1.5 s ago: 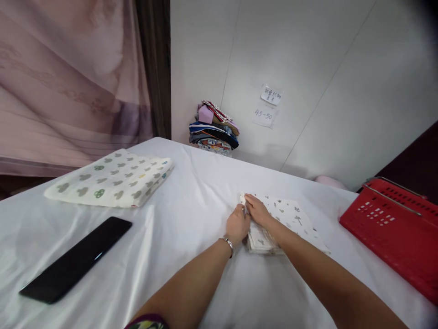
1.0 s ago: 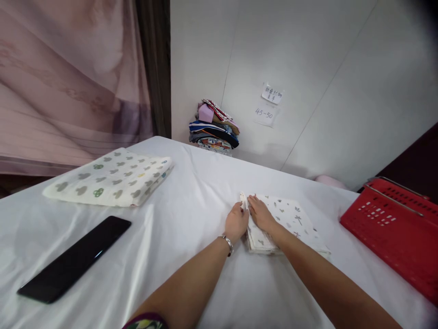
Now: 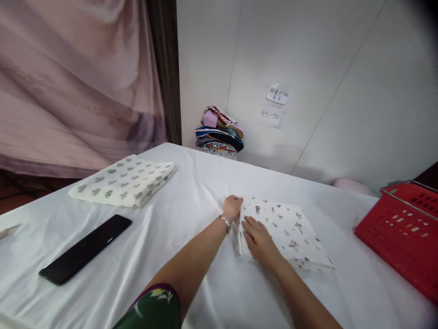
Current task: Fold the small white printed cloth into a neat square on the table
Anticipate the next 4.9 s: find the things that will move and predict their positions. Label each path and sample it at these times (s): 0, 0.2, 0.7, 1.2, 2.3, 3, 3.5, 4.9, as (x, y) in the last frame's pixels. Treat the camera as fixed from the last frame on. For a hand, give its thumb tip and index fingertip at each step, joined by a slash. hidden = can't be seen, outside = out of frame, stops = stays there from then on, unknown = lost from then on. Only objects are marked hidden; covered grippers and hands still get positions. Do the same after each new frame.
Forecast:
left hand: (242, 200)/(242, 204) (240, 201)/(240, 204) (242, 195)/(239, 202) (242, 196)/(240, 205) (247, 218)/(246, 210) (247, 220)/(246, 212) (241, 214)/(245, 206) (243, 207)/(251, 205)
right hand: (247, 233)/(241, 223) (247, 235)/(240, 224) (247, 234)/(239, 224) (245, 240)/(236, 229) (260, 250)/(252, 251) (311, 237)/(317, 227) (303, 234)/(303, 221) (266, 271)/(252, 247)

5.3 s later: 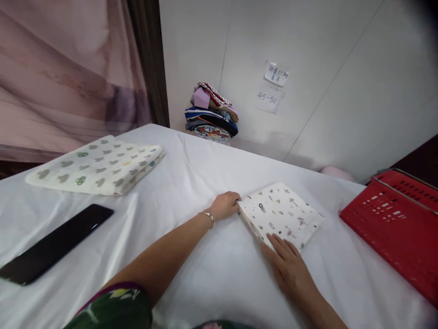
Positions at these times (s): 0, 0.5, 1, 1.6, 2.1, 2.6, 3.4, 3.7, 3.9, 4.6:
left hand: (235, 205)/(242, 203) (233, 219)/(239, 215) (231, 219)/(240, 215) (235, 215)/(240, 215) (236, 222)/(236, 218) (236, 217)/(237, 215) (239, 225)/(241, 215) (240, 225)/(242, 215) (243, 224)/(241, 215) (234, 220)/(239, 214)
right hand: (283, 265)/(263, 245) (283, 270)/(268, 251) (250, 227)/(244, 218) (249, 223)/(244, 214) (250, 223)/(245, 213) (250, 230)/(243, 216) (256, 228)/(246, 211) (257, 227)/(248, 210) (256, 226)/(247, 209) (251, 231)/(242, 216)

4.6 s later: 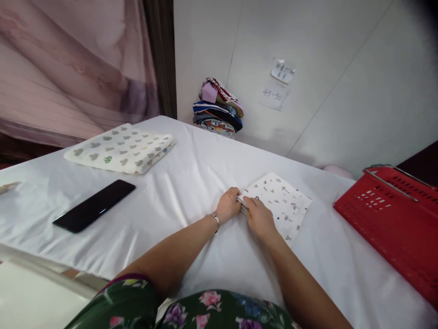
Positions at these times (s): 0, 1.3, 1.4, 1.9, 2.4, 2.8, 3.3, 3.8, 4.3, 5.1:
small white printed cloth: (279, 204) (273, 201) (270, 201) (269, 201) (270, 204) (267, 204) (267, 204) (269, 208) (273, 203) (274, 205)
right hand: (251, 210)/(244, 198) (268, 238)/(259, 218) (269, 241)/(260, 221) (271, 245)/(262, 226) (309, 211)/(309, 206) (304, 196)/(307, 196) (303, 200)/(303, 199) (304, 203)/(303, 197) (260, 234)/(252, 216) (268, 241)/(255, 221)

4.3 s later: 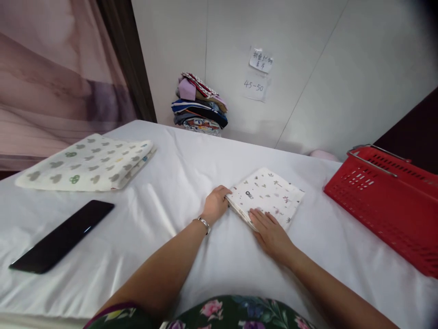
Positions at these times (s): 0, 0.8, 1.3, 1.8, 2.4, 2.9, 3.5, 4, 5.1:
small white printed cloth: (267, 198) (267, 200) (263, 204) (262, 205) (260, 208) (248, 197) (251, 197) stops
left hand: (223, 199)/(233, 194) (230, 201)/(240, 194) (246, 213)/(249, 202) (246, 211)/(249, 205) (233, 195)/(231, 192) (223, 197)/(220, 190) (240, 203)/(237, 189) stops
right hand: (257, 231)/(247, 215) (266, 237)/(251, 219) (259, 202)/(254, 188) (262, 186)/(262, 178) (272, 179)/(276, 179) (253, 170)/(255, 164) (237, 172)/(239, 163) (237, 177)/(239, 168) (262, 200)/(269, 189)

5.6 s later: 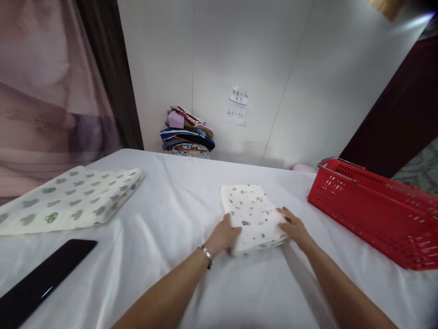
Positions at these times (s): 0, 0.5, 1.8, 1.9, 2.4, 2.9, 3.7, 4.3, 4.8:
small white printed cloth: (252, 217) (265, 221) (245, 217) (246, 218) (244, 222) (244, 222) (244, 227) (248, 205) (241, 202)
left hand: (239, 228)/(232, 217) (237, 224)/(239, 222) (229, 211)/(226, 200) (234, 210)/(230, 198) (239, 203)/(230, 193) (230, 195)/(224, 189) (230, 198)/(234, 193) (229, 179)/(232, 177) (221, 218)/(227, 220)
right hand: (280, 224)/(277, 210) (256, 244)/(254, 224) (268, 233)/(263, 217) (263, 225)/(261, 209) (253, 207)/(257, 198) (255, 202)/(256, 197) (259, 204)/(255, 199) (271, 185)/(264, 176) (270, 224)/(256, 216)

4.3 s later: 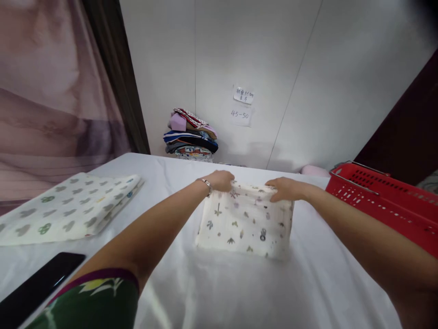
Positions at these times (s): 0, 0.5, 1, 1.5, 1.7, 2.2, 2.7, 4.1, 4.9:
small white printed cloth: (246, 219) (239, 215) stops
left hand: (226, 189)/(231, 187) (216, 233)/(224, 234) (229, 233)/(230, 231) (229, 229)/(229, 232) (230, 232)/(231, 231) (229, 228)/(227, 232) (227, 232)/(227, 235) (219, 238)/(220, 231) (228, 223)/(226, 211)
right hand: (274, 198)/(265, 186) (272, 240)/(257, 231) (260, 234)/(255, 234) (261, 233)/(255, 232) (261, 232)/(260, 237) (265, 234)/(263, 238) (268, 236)/(262, 236) (255, 251)/(247, 235) (252, 221)/(251, 211)

